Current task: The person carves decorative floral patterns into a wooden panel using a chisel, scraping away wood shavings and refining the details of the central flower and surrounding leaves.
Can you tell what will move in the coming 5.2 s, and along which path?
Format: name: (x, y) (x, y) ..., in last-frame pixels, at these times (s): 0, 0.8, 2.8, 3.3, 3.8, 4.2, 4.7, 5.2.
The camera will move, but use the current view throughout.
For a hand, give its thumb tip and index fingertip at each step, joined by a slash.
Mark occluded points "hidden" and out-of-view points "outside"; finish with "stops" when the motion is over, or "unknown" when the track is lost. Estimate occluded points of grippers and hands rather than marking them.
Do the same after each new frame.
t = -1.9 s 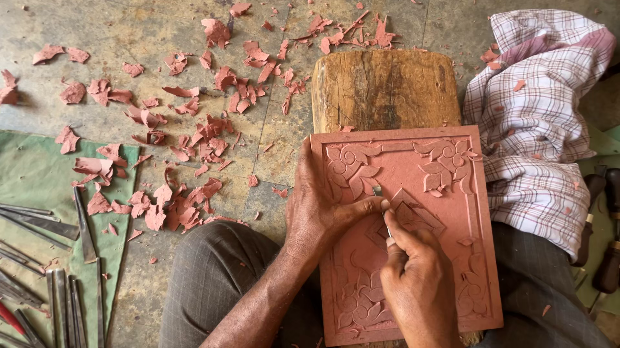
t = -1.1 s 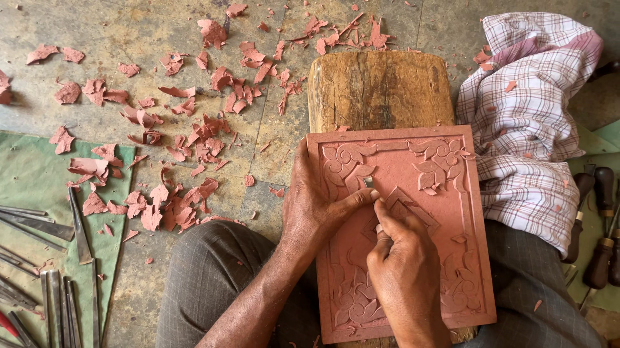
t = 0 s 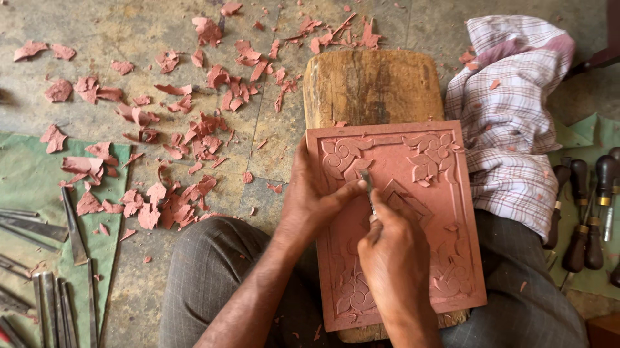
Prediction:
pink carved floral panel: (395, 224) (390, 212) (462, 280) stops
flat chisel with dark handle: (371, 198) (617, 324) (544, 329) (544, 329) (544, 329) hidden hidden hidden
dark-handled chisel with brass ferrule: hidden outside outside outside (599, 226) outside (410, 292) (371, 345)
left hand: (369, 184)/(312, 128) (305, 126)/(292, 138) unknown
right hand: (376, 217)/(376, 188) (601, 322)/(609, 311) (586, 246)/(604, 244) (561, 232)/(579, 229) (569, 214)/(575, 211) (521, 195)/(529, 187) (379, 344)/(379, 315) outside/(375, 322)

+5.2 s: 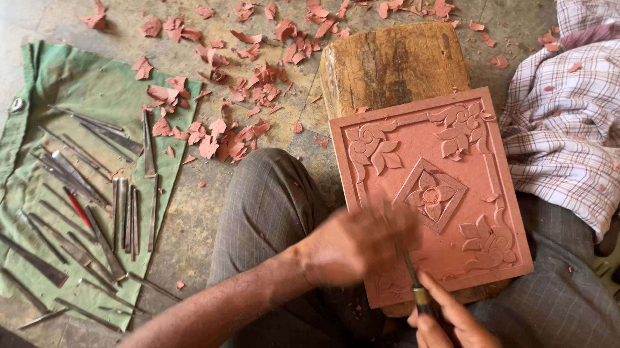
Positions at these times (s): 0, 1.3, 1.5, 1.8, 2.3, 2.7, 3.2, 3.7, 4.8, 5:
dark-handled chisel with brass ferrule: (420, 295) (396, 263) (395, 262) (395, 259) (415, 251) (394, 261) (392, 258) (396, 253) (405, 245) (405, 240)
left hand: (396, 242)/(416, 220) (392, 195)/(333, 116) (392, 193)/(333, 116) (390, 191)/(332, 116) (389, 204)/(324, 117) (392, 196)/(328, 116) stops
right hand: (423, 321)/(424, 279) (392, 278)/(394, 250) (391, 276)/(394, 246) (393, 271)/(394, 243) (409, 265)/(413, 237) (391, 275)/(393, 248) (392, 270)/(393, 242) (392, 270)/(396, 240) (398, 270)/(410, 252) (399, 264)/(409, 247)

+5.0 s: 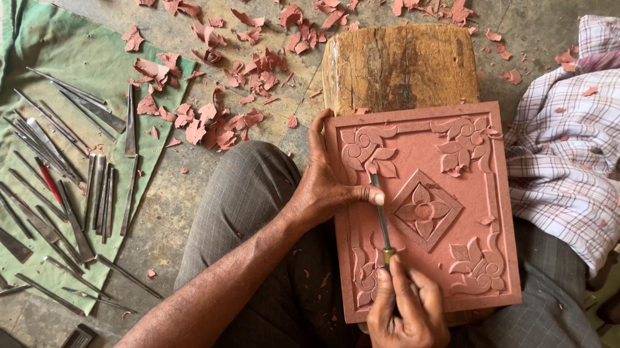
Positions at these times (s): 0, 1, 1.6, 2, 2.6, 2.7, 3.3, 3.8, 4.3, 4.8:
pink carved floral panel: (422, 211) (423, 212) (424, 209) (425, 209) (423, 209) (425, 207) (423, 208) (420, 196) (421, 206) (419, 204)
dark-handled chisel with brass ferrule: (389, 255) (437, 228) (398, 265) (400, 263) (399, 257) (405, 261) (396, 251) (393, 234) (403, 245) (425, 220)
left hand: (383, 199)/(326, 109) (384, 200)/(325, 108) (386, 200)/(326, 106) (385, 196)/(327, 106) (384, 191)/(325, 107) (385, 192)/(325, 106) (380, 182)/(324, 108) (378, 169)/(324, 96) (377, 178)/(322, 104) (381, 181)/(321, 102)
right hand: (383, 274)/(395, 259) (431, 256)/(443, 240) (395, 284)/(407, 270) (396, 283)/(406, 268) (397, 277)/(407, 262) (402, 279)/(412, 265) (393, 268)/(401, 254) (391, 250)/(402, 238) (400, 261)/(407, 247) (435, 252)/(433, 238)

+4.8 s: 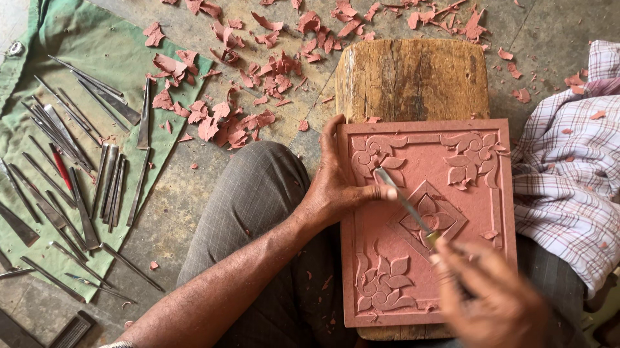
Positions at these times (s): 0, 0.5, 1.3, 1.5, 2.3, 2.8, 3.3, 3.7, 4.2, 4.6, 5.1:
dark-handled chisel with brass ferrule: (433, 238) (412, 268) (419, 269) (415, 267) (433, 257) (416, 260) (418, 249) (436, 266) (395, 281) (392, 282) (391, 279)
left hand: (393, 196)/(339, 114) (391, 195)/(336, 118) (396, 202)/(340, 118) (393, 199)/(339, 119) (394, 209)/(337, 115) (394, 197)/(340, 117) (393, 196)/(338, 113) (362, 140)/(324, 112) (395, 213)/(361, 140) (394, 213)/(362, 142) (393, 210)/(358, 139)
right hand: (441, 270)/(440, 256) (409, 288)/(419, 271) (423, 286)/(431, 268) (415, 282)/(424, 267) (422, 278)/(431, 261) (419, 279)/(425, 261) (418, 269)/(424, 252) (430, 296)/(442, 276) (388, 300)/(399, 285) (383, 301)/(395, 285) (382, 297)/(395, 282)

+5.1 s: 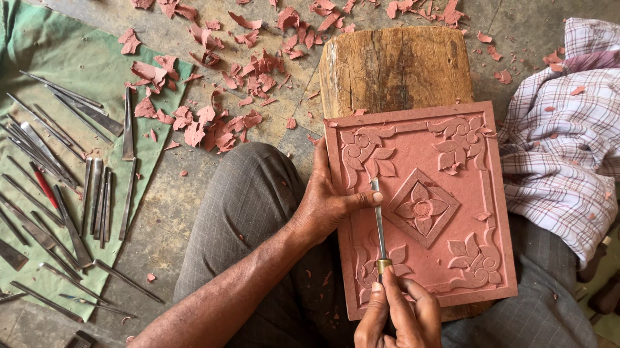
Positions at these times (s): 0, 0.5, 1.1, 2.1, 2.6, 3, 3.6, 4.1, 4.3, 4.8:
dark-handled chisel with brass ferrule: (385, 266) (385, 270) (388, 267) (413, 248) (409, 261) (398, 268) (405, 259) (420, 249) (423, 246) (424, 246)
left hand: (381, 198)/(339, 129) (380, 200)/(337, 129) (382, 199)/(337, 130) (385, 187)/(339, 132) (387, 196)/(340, 129) (387, 198)/(341, 129) (386, 193)/(339, 129) (390, 187)/(343, 131) stops
right hand: (378, 285)/(389, 269) (378, 288)/(390, 272) (381, 286)/(392, 269) (417, 266)/(421, 249) (409, 273)/(414, 257) (395, 280)/(402, 266) (402, 280)/(410, 264) (422, 269)/(429, 249) (426, 264)/(432, 245) (429, 266)/(434, 248)

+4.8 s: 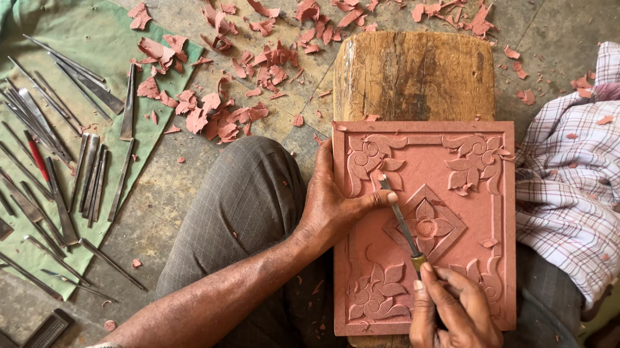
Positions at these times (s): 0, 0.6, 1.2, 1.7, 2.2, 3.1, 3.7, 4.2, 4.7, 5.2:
dark-handled chisel with brass ferrule: (419, 262) (424, 249) (410, 268) (412, 263) (425, 247) (395, 276) (399, 274) (408, 264) (419, 251) (427, 240)
left hand: (394, 197)/(346, 133) (391, 189)/(349, 135) (393, 203)/(347, 133) (391, 195)/(348, 131) (392, 187)/(350, 132) (392, 202)/(348, 128) (390, 198)/(346, 128) (389, 193)/(347, 129) (388, 184)/(351, 131) (389, 177)/(354, 131)
right hand: (422, 283)/(430, 266) (431, 269)/(436, 253) (411, 288)/(421, 270) (413, 283)/(423, 265) (433, 273)/(435, 253) (391, 301)/(402, 283) (394, 293)/(404, 275) (409, 286)/(418, 268) (424, 272)/(429, 251) (436, 259)/(439, 238)

